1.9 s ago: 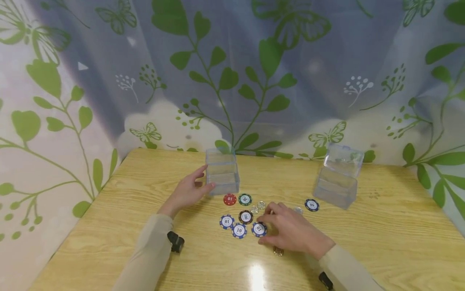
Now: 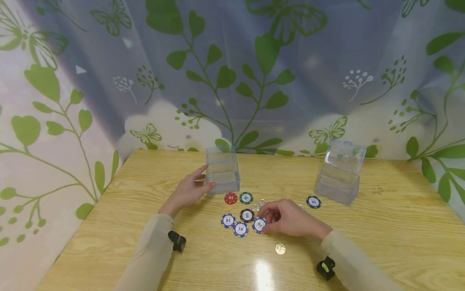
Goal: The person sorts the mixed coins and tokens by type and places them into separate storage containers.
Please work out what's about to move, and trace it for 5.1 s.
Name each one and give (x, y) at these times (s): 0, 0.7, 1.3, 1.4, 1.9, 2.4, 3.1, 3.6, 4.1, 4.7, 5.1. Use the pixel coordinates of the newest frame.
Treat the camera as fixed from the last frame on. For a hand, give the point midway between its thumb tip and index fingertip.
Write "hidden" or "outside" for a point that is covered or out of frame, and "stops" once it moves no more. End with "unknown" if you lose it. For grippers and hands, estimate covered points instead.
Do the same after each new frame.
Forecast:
blue poker chip: (259, 225) (261, 216) (257, 194) (255, 190) (243, 179) (234, 175) (229, 177) (232, 183) stops
right hand: (258, 220) (261, 208) (259, 188) (258, 185) (246, 175) (237, 170) (230, 172) (230, 172) (237, 177) (248, 191) (248, 207)

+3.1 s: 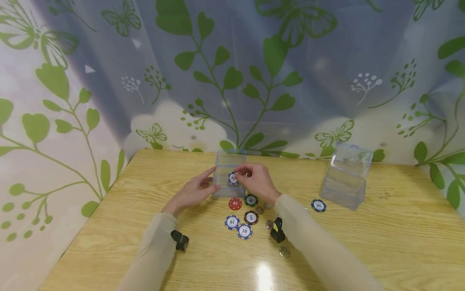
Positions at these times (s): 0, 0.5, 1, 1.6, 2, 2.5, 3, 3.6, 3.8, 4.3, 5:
black poker chip: (251, 217) (251, 217) (251, 217) (251, 217) (251, 217) (251, 217) (251, 218) (252, 213) (254, 210) (253, 196) (250, 180)
right hand: (235, 173) (235, 173) (241, 178) (253, 193) (252, 208) (251, 213) (250, 216) (253, 212) (253, 210) (254, 197) (250, 182)

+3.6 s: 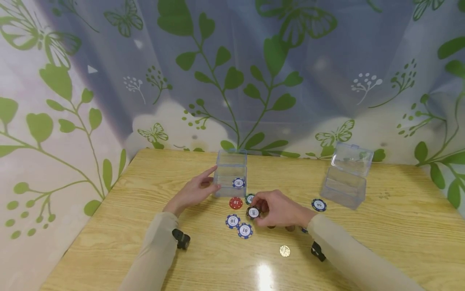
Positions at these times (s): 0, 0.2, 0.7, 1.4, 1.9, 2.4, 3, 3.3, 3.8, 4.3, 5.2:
black poker chip: (253, 213) (254, 209) (254, 196) (251, 180) (245, 176) (241, 174) (237, 173) (236, 174) (236, 176) (236, 184) (236, 184)
right hand: (253, 212) (254, 209) (254, 196) (251, 181) (246, 178) (241, 176) (237, 175) (236, 176) (236, 176) (236, 175) (243, 179)

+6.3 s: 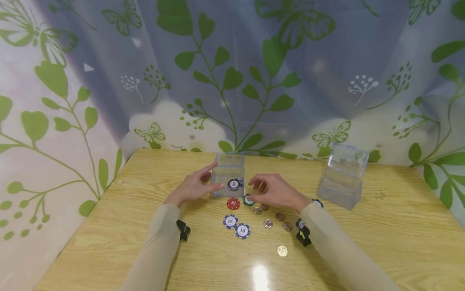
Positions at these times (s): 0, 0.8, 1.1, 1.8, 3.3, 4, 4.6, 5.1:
green poker chip: (248, 200) (249, 200) (250, 200) (250, 196) (241, 177) (234, 175) stops
right hand: (249, 190) (250, 198) (250, 199) (251, 196) (240, 178) (234, 176) stops

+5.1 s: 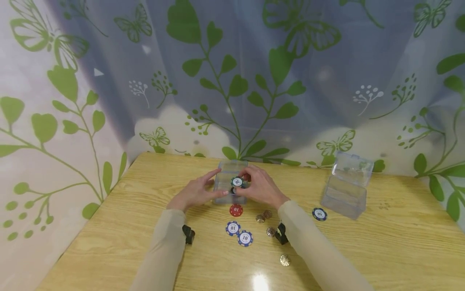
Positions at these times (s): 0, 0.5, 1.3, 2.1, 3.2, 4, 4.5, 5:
right hand: (237, 182) (237, 181) (264, 187) (256, 215) (244, 236) stops

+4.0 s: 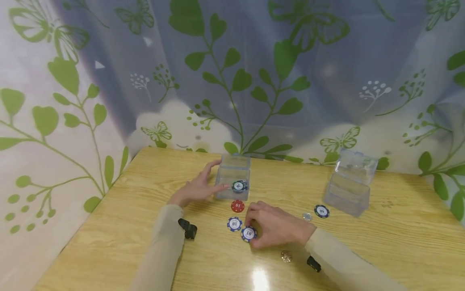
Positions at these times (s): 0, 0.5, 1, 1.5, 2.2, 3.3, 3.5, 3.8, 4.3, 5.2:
blue poker chip: (248, 234) (249, 233) (249, 233) (248, 232) (248, 232) (254, 212) (254, 204) (251, 191) (244, 178) (238, 177)
right hand: (248, 231) (249, 231) (248, 231) (247, 230) (247, 229) (255, 205) (256, 197) (254, 185) (247, 174) (241, 173)

